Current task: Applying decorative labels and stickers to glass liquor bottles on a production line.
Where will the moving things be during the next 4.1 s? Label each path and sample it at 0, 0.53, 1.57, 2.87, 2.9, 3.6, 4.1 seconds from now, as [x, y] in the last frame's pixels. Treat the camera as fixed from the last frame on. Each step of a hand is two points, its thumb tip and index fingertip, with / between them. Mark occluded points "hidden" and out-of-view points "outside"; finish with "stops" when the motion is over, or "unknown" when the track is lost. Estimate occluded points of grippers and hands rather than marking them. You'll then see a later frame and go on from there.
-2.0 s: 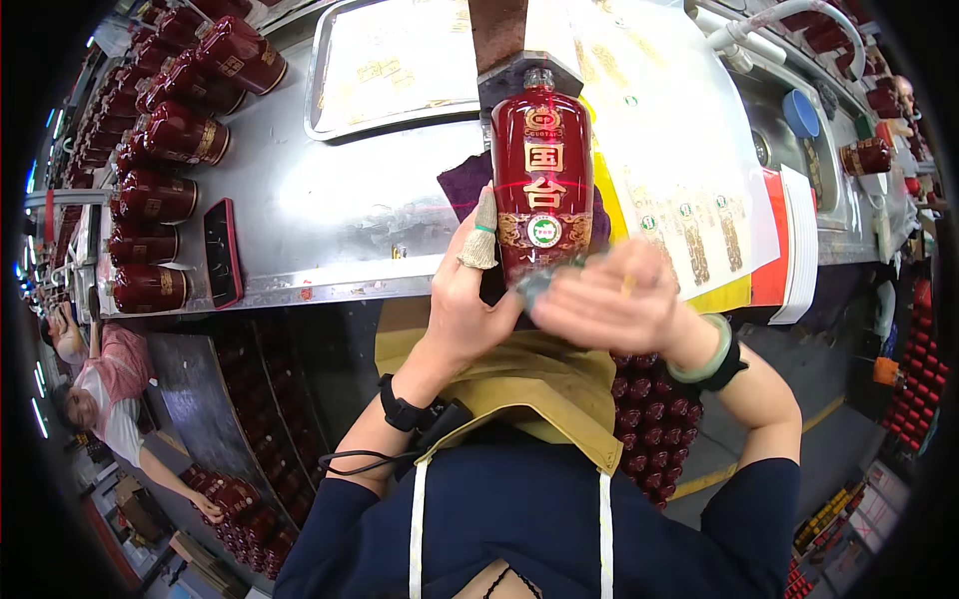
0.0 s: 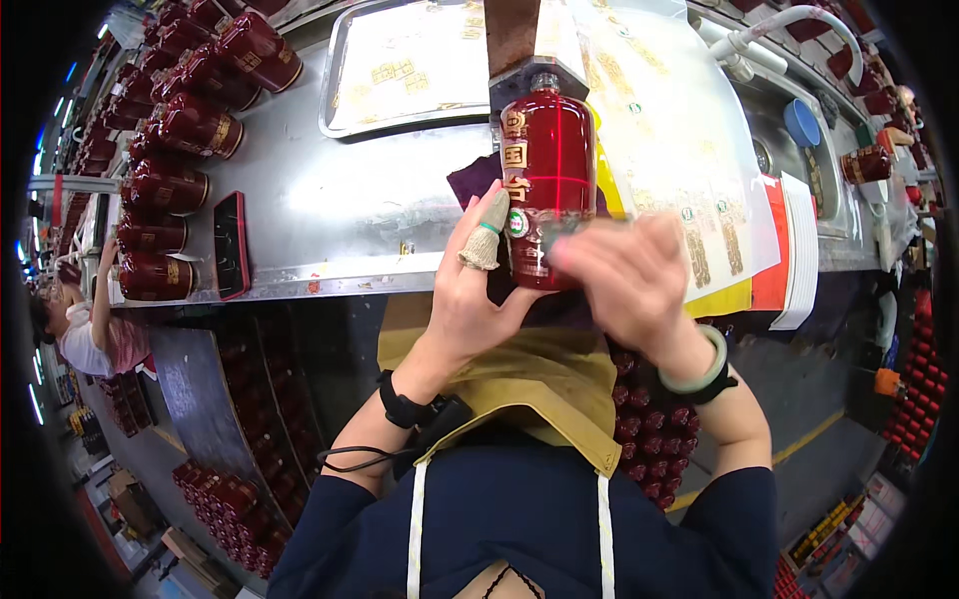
dark flat squeegee card: [557, 240] [667, 180] [577, 234] [741, 167] [733, 161] hidden hidden
left hand: [540, 275]/[507, 195] [543, 269]/[563, 214] [530, 269]/[507, 191] [530, 276]/[512, 199] [537, 273]/[531, 202] [427, 131]/[419, 120] [420, 122]/[428, 101]
right hand: [587, 253]/[574, 246] [658, 183]/[674, 169] [589, 271]/[576, 257] [718, 150]/[720, 159] [709, 145]/[711, 152] [556, 294]/[540, 263] [561, 285]/[549, 246]

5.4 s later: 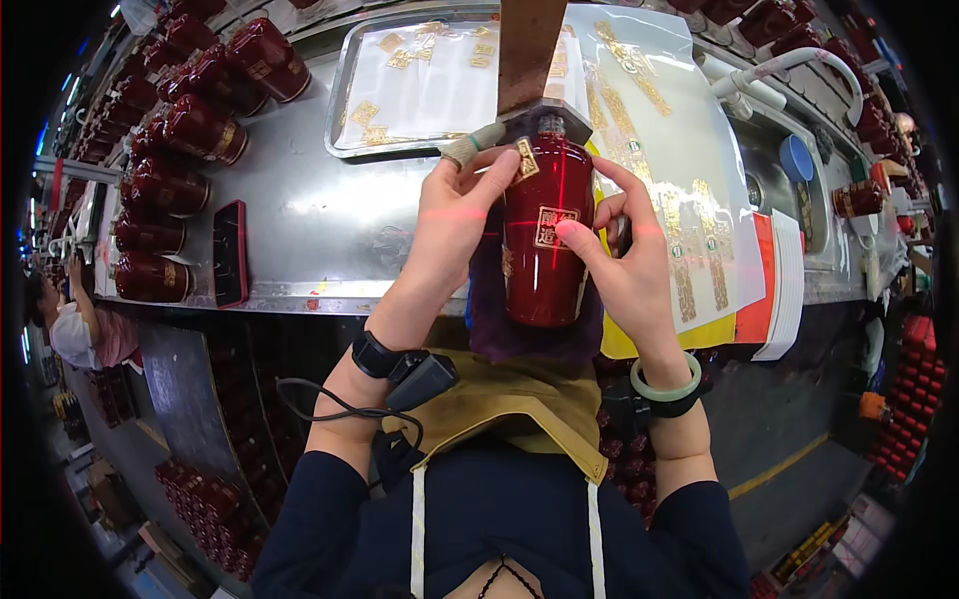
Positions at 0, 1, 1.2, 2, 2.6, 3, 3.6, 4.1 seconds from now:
square gold character decal: [524, 159] [509, 150] [453, 119] hidden hidden hidden hidden hidden
left hand: [512, 157]/[502, 133] [500, 157]/[494, 128] [440, 111]/[433, 91] [543, 210]/[501, 148] [539, 200]/[504, 152] [538, 201]/[507, 153] [525, 194]/[505, 154] [535, 200]/[507, 156]
right hand: [559, 229]/[596, 165] [562, 230]/[597, 168] [565, 233]/[600, 170] [563, 219]/[591, 164] [569, 204]/[591, 163] [566, 209]/[590, 166] stops

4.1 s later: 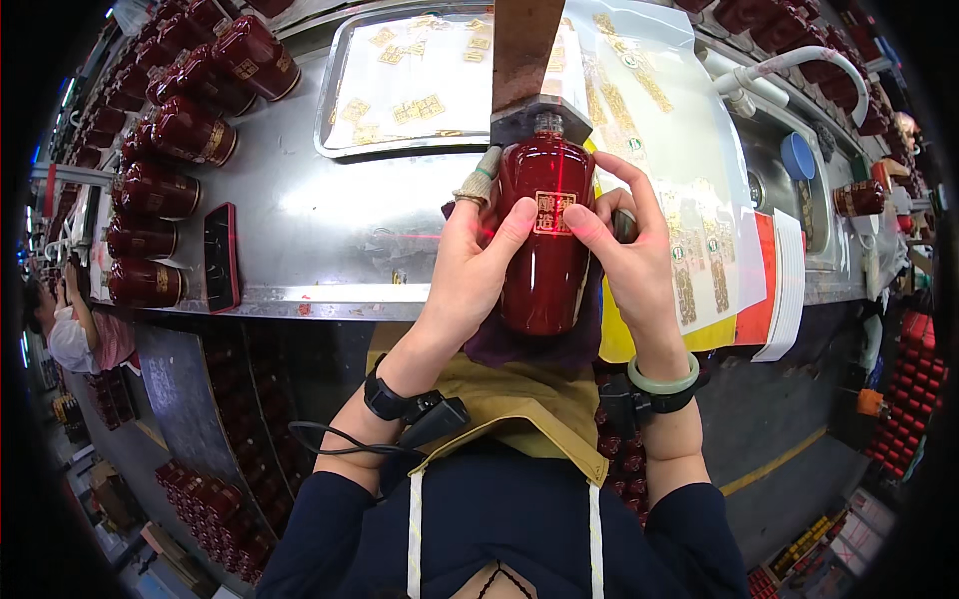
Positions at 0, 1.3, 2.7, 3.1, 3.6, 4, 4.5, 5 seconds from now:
dark flat squeegee card: [623, 225] [601, 273] [635, 254] [615, 226] [622, 213] [521, 276] [524, 212] [539, 160]
left hand: [532, 201]/[503, 153] [540, 213]/[507, 157] [499, 189]/[488, 151] [536, 204]/[505, 154] [560, 221]/[506, 158] [410, 173]/[459, 166] [369, 198]/[416, 161] [410, 228]/[444, 173]
right hand: [561, 213]/[592, 163] [613, 249]/[622, 207] [653, 233]/[647, 208] [568, 215]/[585, 217] [631, 203]/[618, 154] [562, 303]/[535, 283] [551, 219]/[532, 199] [561, 179]/[553, 158]

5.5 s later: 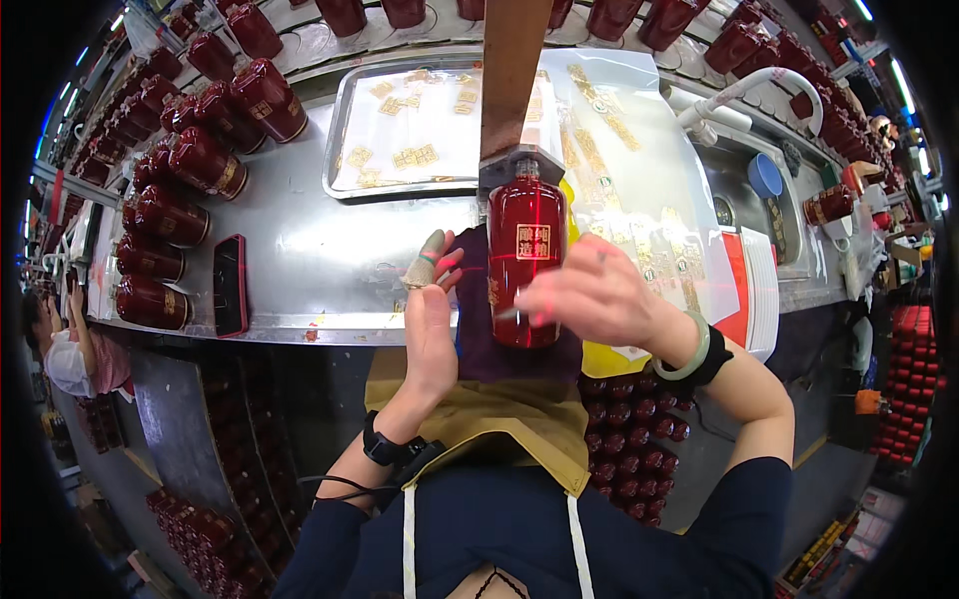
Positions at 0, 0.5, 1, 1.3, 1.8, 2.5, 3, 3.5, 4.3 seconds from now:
dark flat squeegee card: [512, 313] [697, 248] hidden hidden hidden [639, 332] [600, 346] [595, 348] [590, 349]
square gold character decal: [533, 241] [507, 237] hidden hidden hidden hidden hidden hidden hidden
thin gold trim strip: hidden hidden hidden hidden [735, 275] [581, 326] [541, 337] [531, 339] [533, 337]
left hand: [425, 284]/[438, 231] [517, 333]/[501, 273] [510, 334]/[473, 264] [517, 329]/[474, 262] [511, 333]/[477, 267] [516, 339]/[500, 285] [518, 340]/[482, 276] [508, 334]/[478, 271] [513, 334]/[477, 271]
right hand: [547, 301]/[532, 298] [671, 226]/[681, 240] [745, 268]/[756, 285] [756, 281]/[753, 285] [753, 276]/[755, 276] [595, 321]/[607, 323] [556, 328]/[563, 335] stops

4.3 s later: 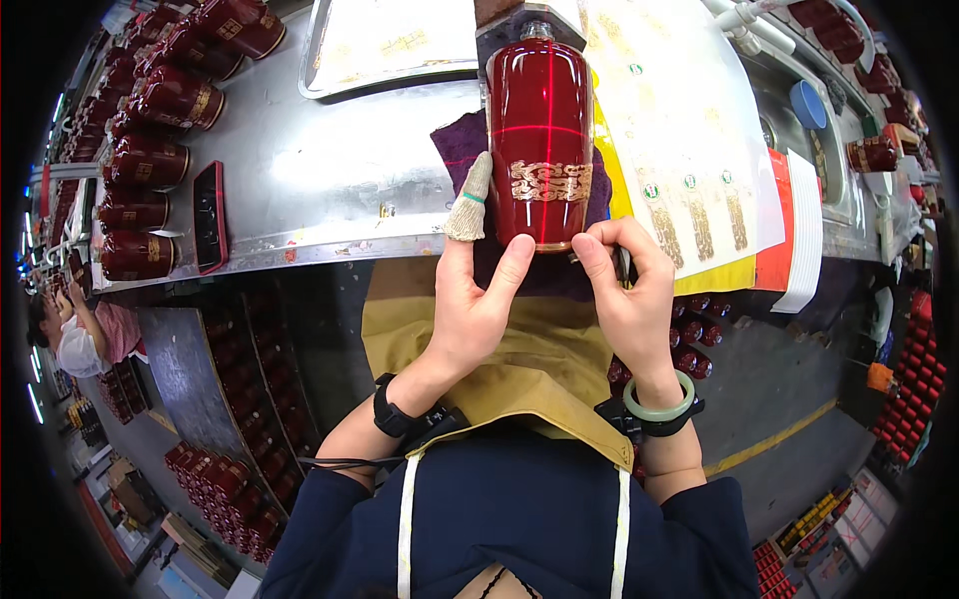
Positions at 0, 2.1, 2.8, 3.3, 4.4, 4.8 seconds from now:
dark flat squeegee card: [623, 265] [650, 262] [651, 260] [653, 259] [658, 284] [658, 267]
left hand: [528, 240]/[482, 161] [519, 251]/[517, 233] [532, 244]/[533, 230] [513, 249]/[508, 239] [503, 237]/[491, 206] [502, 236]/[496, 217]
right hand: [574, 239]/[585, 247] [597, 246]/[611, 245] [598, 246]/[613, 249] [598, 243]/[613, 246] [586, 272]/[608, 270] [600, 253]/[618, 254]

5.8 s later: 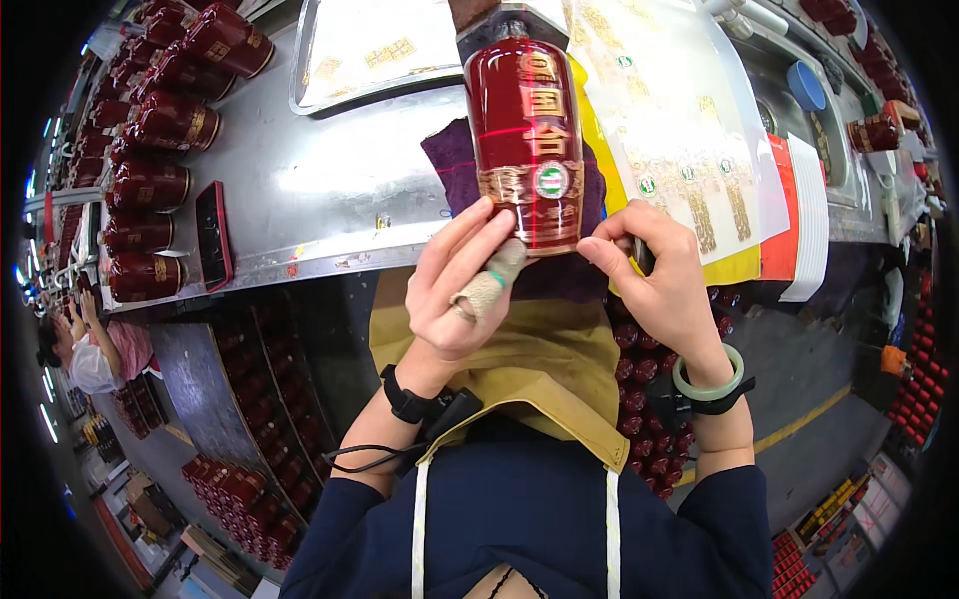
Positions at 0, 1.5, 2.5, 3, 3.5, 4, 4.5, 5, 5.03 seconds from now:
dark flat squeegee card: [641, 255] [656, 280] [657, 261] [649, 261] [653, 260] [646, 258] [648, 258] [639, 249] [639, 248]
left hand: [517, 242]/[511, 228] [513, 249]/[500, 230] [509, 254]/[510, 247] [507, 237]/[499, 242] [505, 250]/[502, 229] [525, 241]/[523, 233] [509, 254]/[516, 249] [514, 242]/[506, 240] [512, 242]/[504, 240]
right hand: [585, 245]/[605, 247] [580, 270]/[594, 267] [601, 247]/[618, 250] [589, 250]/[607, 252] [594, 250]/[612, 253] [588, 245]/[609, 248] stops

